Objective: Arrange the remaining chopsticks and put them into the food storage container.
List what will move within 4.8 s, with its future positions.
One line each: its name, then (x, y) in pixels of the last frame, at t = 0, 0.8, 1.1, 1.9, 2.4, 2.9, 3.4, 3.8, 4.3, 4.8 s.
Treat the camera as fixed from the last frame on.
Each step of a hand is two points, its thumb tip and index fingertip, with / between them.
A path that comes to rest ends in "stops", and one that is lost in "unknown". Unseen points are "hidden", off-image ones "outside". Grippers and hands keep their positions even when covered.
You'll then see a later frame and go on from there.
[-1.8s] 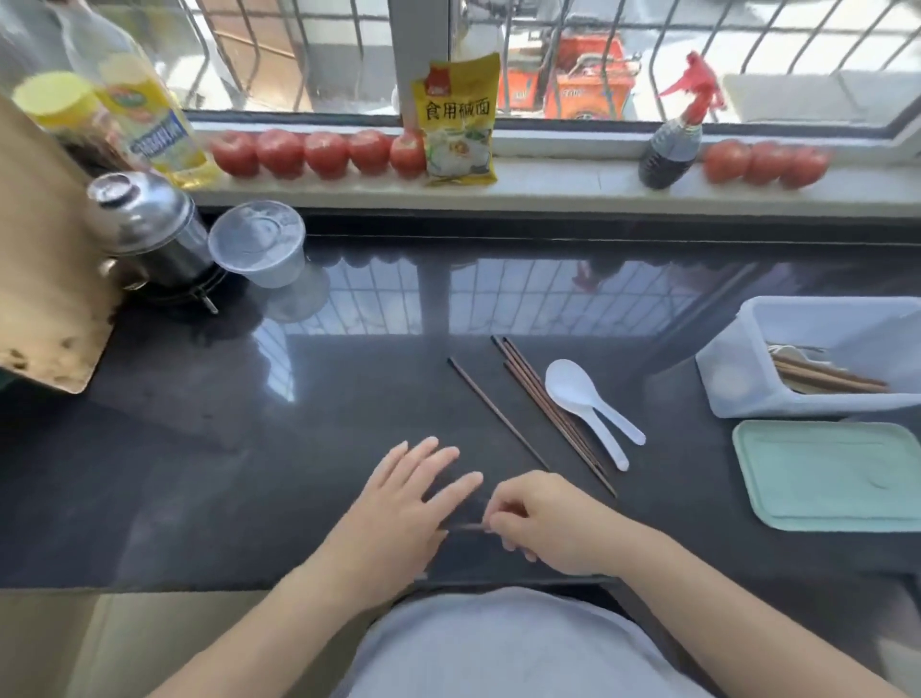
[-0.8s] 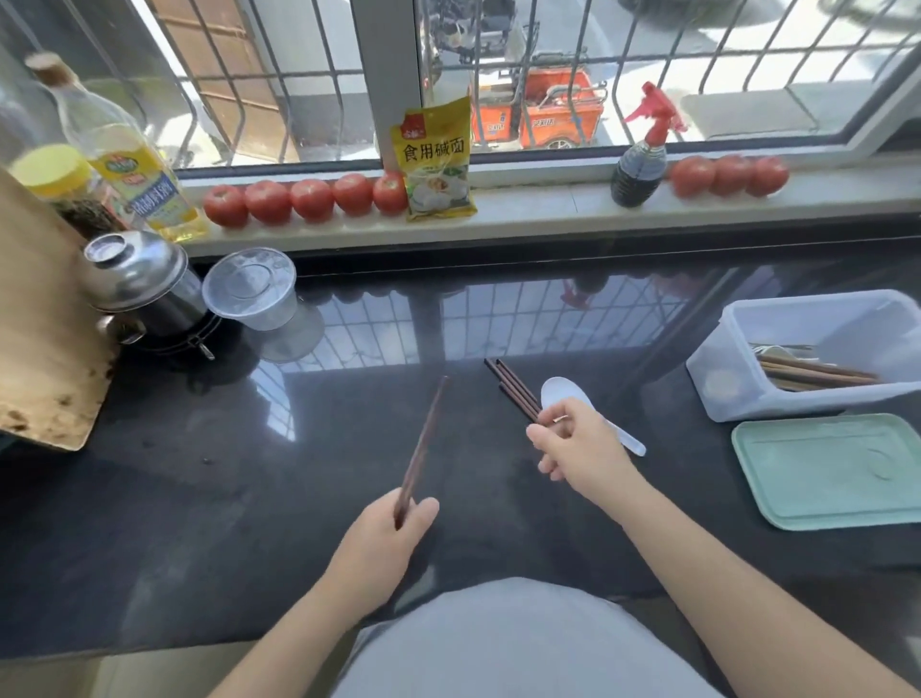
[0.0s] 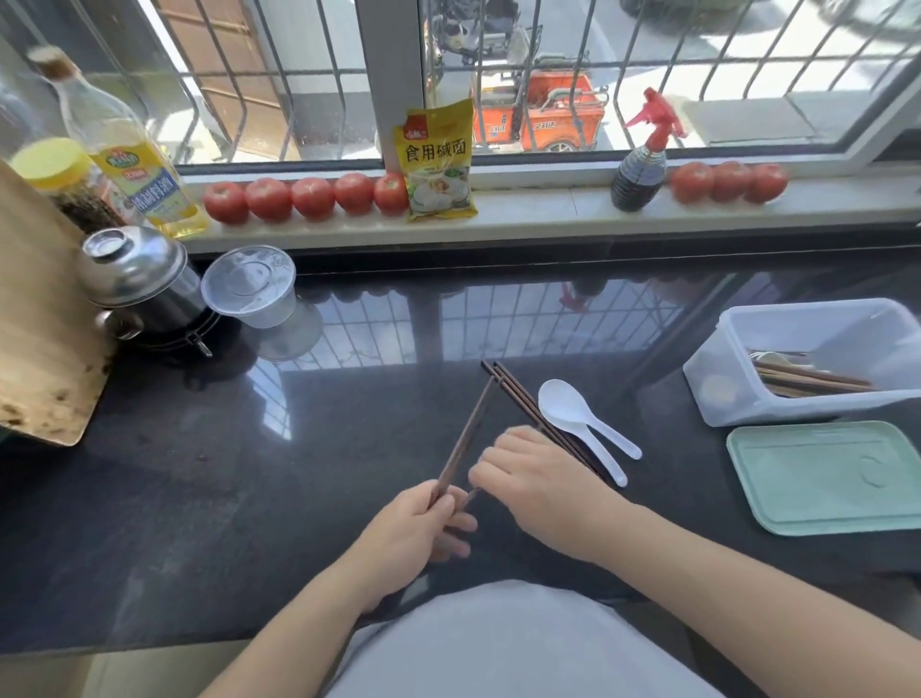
bunch of dark brown chopsticks: (455, 455) (388, 417) (467, 459) (441, 424) (407, 448) (410, 493) (428, 434) (461, 481) (420, 498) (606, 431)
white plastic rice spoon: (584, 414) (584, 414) (584, 414) (584, 414) (584, 414) (584, 414) (584, 414) (584, 414) (587, 428) (694, 400)
white plastic rice spoon: (581, 430) (581, 430) (581, 430) (581, 430) (581, 430) (581, 430) (580, 432) (578, 434) (577, 436) (680, 408)
left hand: (447, 493)/(464, 503) (392, 454)/(415, 457) (450, 499)/(462, 518) (420, 463)/(433, 476) (416, 489)/(413, 503) (439, 520)/(436, 523) (416, 475)/(420, 495) (461, 529)/(443, 551) (459, 518)/(430, 545) (664, 428)/(694, 450)
right hand: (507, 469)/(493, 484) (533, 483)/(530, 491) (516, 418)/(515, 426) (523, 492)/(515, 506) (582, 469)/(590, 477) (605, 461)/(605, 454) (533, 445)/(538, 459) (530, 414)/(527, 423) (593, 475)/(608, 474) (695, 436)/(682, 462)

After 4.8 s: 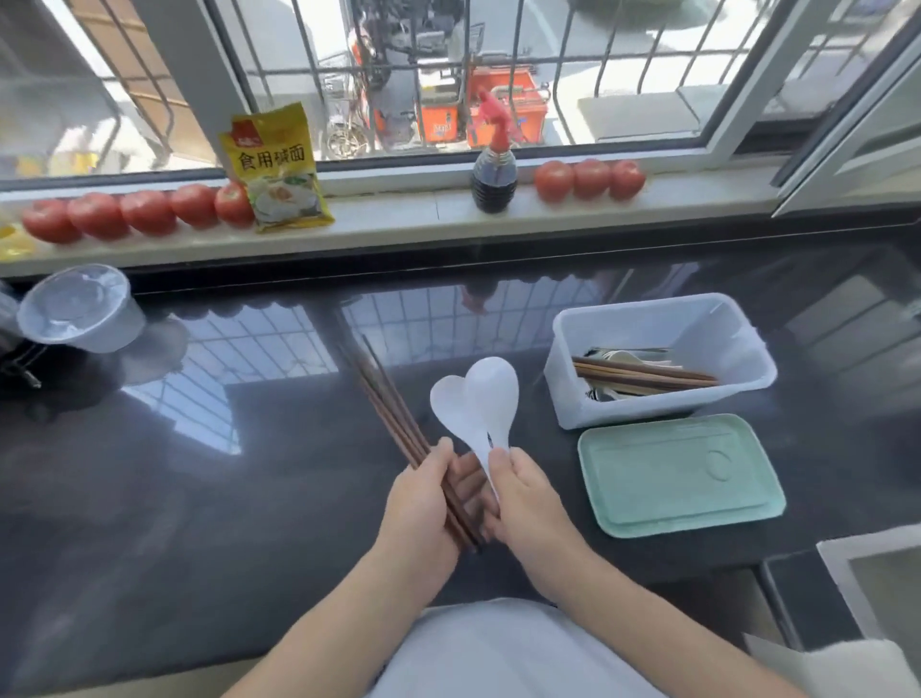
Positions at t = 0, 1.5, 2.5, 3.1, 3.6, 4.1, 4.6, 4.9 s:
bunch of dark brown chopsticks: (414, 448) (544, 400) (570, 415) (593, 394) (559, 417) (580, 415) (614, 387) (556, 431)
white plastic rice spoon: (495, 412) (639, 341) (646, 338) (646, 338) hidden hidden hidden hidden
white plastic rice spoon: (466, 423) (613, 375) (669, 335) (746, 311) stops
left hand: (454, 444)/(470, 468) (581, 396)/(588, 396) (598, 410)/(612, 416) (611, 388)/(619, 386) (571, 407)/(585, 403) (594, 405)/(604, 400) (632, 379)/(642, 369) (568, 418)/(576, 410)
right hand: (490, 450)/(476, 478) (680, 343)/(668, 344) (657, 348)/(666, 345) (687, 335)/(704, 357) (679, 353)/(665, 353) (676, 367)/(676, 370) (663, 406)/(676, 417) (716, 351)/(708, 356)

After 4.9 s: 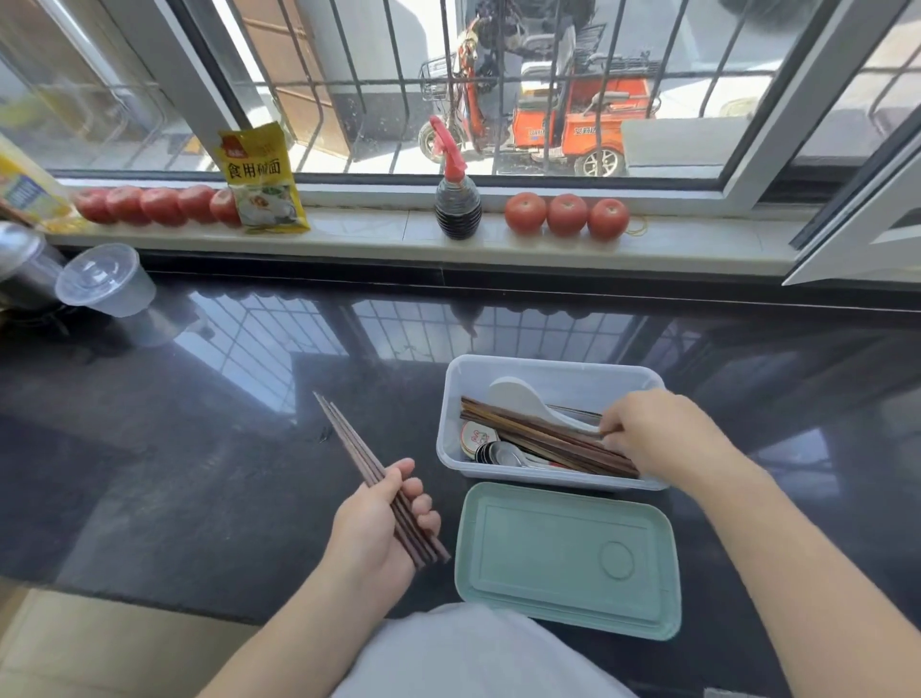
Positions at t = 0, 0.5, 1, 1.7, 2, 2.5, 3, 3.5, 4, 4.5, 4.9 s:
bunch of dark brown chopsticks: (380, 479) (404, 463) (414, 456) (401, 467) (443, 451) (397, 472) (417, 461) (402, 465) (412, 471) (539, 437) (539, 437)
left hand: (400, 469)/(413, 463) (428, 452)/(446, 463) (438, 445)/(469, 442) (417, 449)/(449, 459) (458, 448)/(494, 444) (411, 452)/(436, 463) (424, 443)/(465, 453) (412, 450)/(456, 458) (418, 455)/(462, 462) (466, 477)/(477, 461) (443, 493)/(459, 493)
right hand: (611, 434)/(605, 437) (579, 445)/(595, 442) (477, 464)/(475, 485) (573, 433)/(584, 442) (454, 499)/(448, 503) (600, 446)/(592, 450) (508, 440)/(511, 458) (592, 413)/(578, 418) (575, 420)/(568, 431) (598, 434)/(582, 429) (587, 441)/(580, 446)

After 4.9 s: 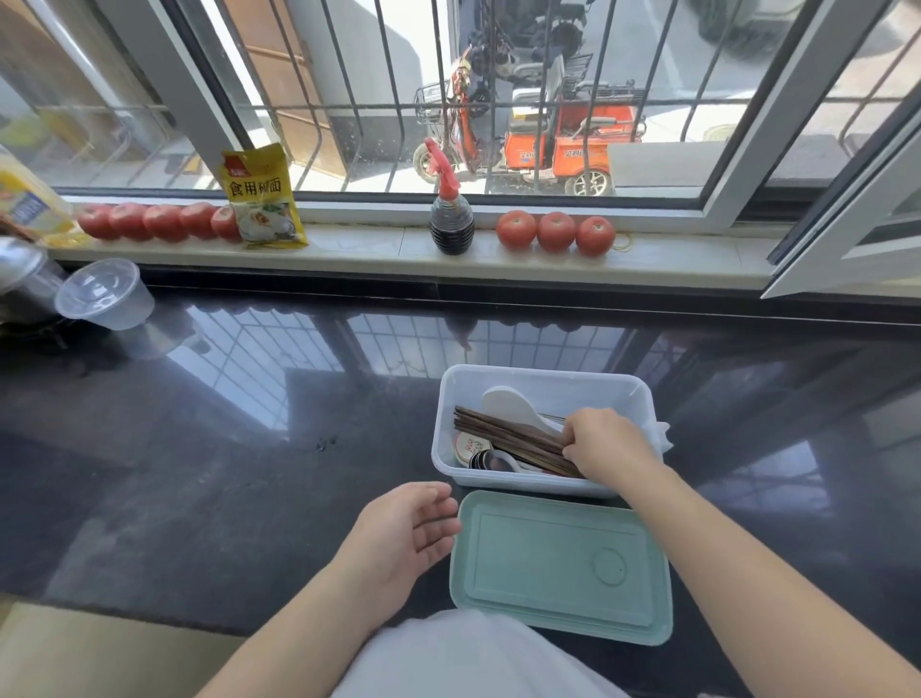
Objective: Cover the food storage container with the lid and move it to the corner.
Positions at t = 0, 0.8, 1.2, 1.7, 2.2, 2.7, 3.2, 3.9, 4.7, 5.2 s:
mint green container lid: (561, 564) (565, 589) (545, 502) (550, 403) (541, 427) (546, 427) (551, 427) (607, 434) outside outside
translucent food storage container: (547, 429) (547, 429) (547, 429) (547, 429) (547, 429) (548, 459) (551, 457) (607, 459) outside outside
left hand: (437, 497)/(453, 497) (460, 563)/(455, 567) (422, 437)/(431, 440) (402, 427)/(451, 402) (455, 442)/(468, 417) (462, 422)/(438, 376) (449, 412)/(449, 420) (507, 432)/(505, 430) (766, 356)/(779, 332) (815, 293)/(820, 273)
right hand: (578, 447)/(571, 453) (673, 582)/(673, 581) (713, 502)/(687, 497) (660, 412)/(661, 362) (655, 440)/(644, 404) (652, 440)/(654, 471) (647, 379)/(644, 375) (716, 413)/(702, 417) (871, 450)/outside outside

